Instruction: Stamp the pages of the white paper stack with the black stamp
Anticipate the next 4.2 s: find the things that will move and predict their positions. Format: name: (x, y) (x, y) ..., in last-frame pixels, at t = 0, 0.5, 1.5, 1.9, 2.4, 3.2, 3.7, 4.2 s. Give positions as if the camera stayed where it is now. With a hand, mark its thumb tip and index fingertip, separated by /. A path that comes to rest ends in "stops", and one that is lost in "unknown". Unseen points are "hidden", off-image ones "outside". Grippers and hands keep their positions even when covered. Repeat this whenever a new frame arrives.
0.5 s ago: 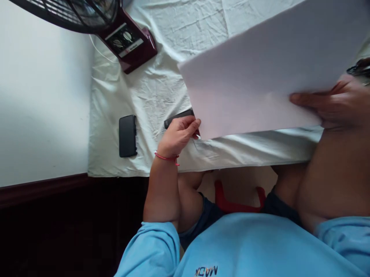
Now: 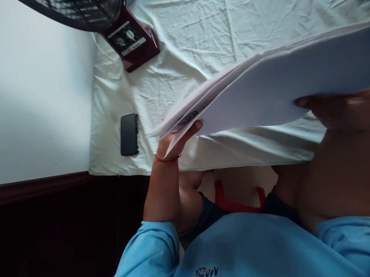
white paper stack: (260, 91) (268, 104) (267, 80) (267, 76) (268, 77) (270, 75) (270, 75) (272, 70)
black stapler-like stamp: (183, 117) (183, 117) (183, 117) (183, 117) (188, 117) (194, 118) (195, 122) (192, 120)
left hand: (199, 121)/(198, 115) (216, 132)/(212, 132) (196, 117)/(197, 127) (184, 107)/(186, 106) (194, 115)/(198, 110) (202, 121)/(199, 114) (200, 118)/(204, 117) (199, 117)/(201, 117)

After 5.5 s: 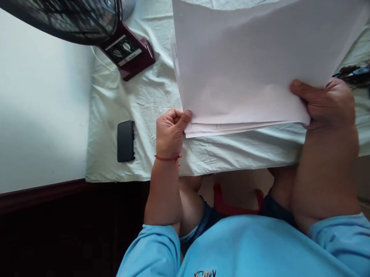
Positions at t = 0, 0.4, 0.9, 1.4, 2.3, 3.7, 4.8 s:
white paper stack: (257, 68) (259, 66) (259, 67) (256, 65) (254, 80) (240, 140) (248, 124)
left hand: (194, 109)/(186, 121) (196, 114)/(185, 130) (198, 123)/(190, 136) (190, 115)/(182, 128) (187, 112)/(182, 126) (196, 136)/(198, 129) (195, 134)/(191, 134)
right hand: (286, 87)/(294, 79) (287, 83)/(298, 78) (286, 84)/(299, 76) (286, 85)/(299, 75) (287, 91)/(296, 84) (277, 109)/(274, 110) (275, 116)/(283, 106)

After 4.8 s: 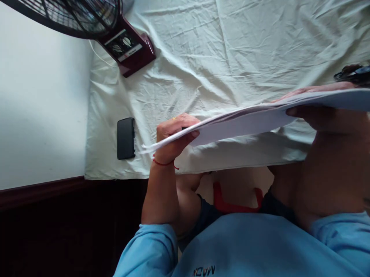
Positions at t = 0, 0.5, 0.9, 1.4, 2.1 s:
white paper stack: (251, 122) (258, 96) (262, 93) (257, 93) (253, 93)
left hand: (199, 131)/(194, 132) (197, 112)/(194, 116) (190, 109)/(187, 109) (187, 113)/(187, 113) (192, 120)/(194, 120)
right hand: (278, 115)/(286, 104) (281, 107)/(285, 106) (284, 106)/(287, 103) (277, 106)/(280, 104) (273, 106)/(275, 102)

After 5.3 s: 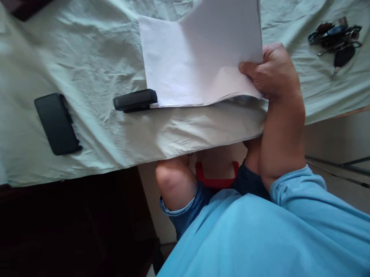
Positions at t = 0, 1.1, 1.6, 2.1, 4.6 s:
white paper stack: (205, 55) (205, 50) (213, 47) (217, 41) (255, 11)
right hand: (239, 72)/(243, 73) (233, 71)/(239, 69) (242, 66)/(249, 61) (260, 49)/(258, 51) (284, 25)/(290, 24)

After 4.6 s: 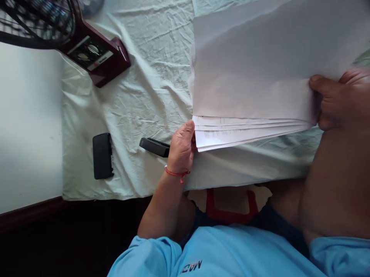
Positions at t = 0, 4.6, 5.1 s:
white paper stack: (263, 73) (230, 88) (243, 96)
left hand: (197, 117)/(198, 132) (160, 122)/(172, 117) (176, 131)/(173, 112)
right hand: (297, 76)/(304, 74) (271, 115)/(282, 99) (273, 113)/(292, 93)

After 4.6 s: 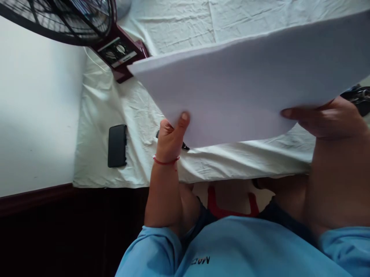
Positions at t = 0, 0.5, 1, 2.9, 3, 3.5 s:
white paper stack: (246, 88) (256, 95) (259, 95) (251, 94) (251, 99) (255, 108)
left hand: (185, 113)/(191, 111) (198, 121)/(192, 107) (194, 115)/(191, 117) (195, 112)/(195, 113) (195, 111)/(198, 112) (180, 112)/(182, 116)
right hand: (279, 114)/(288, 101) (281, 112)/(297, 97) (275, 113)/(288, 96) (277, 113)/(289, 99) (275, 117)/(284, 103) (273, 122)/(277, 112)

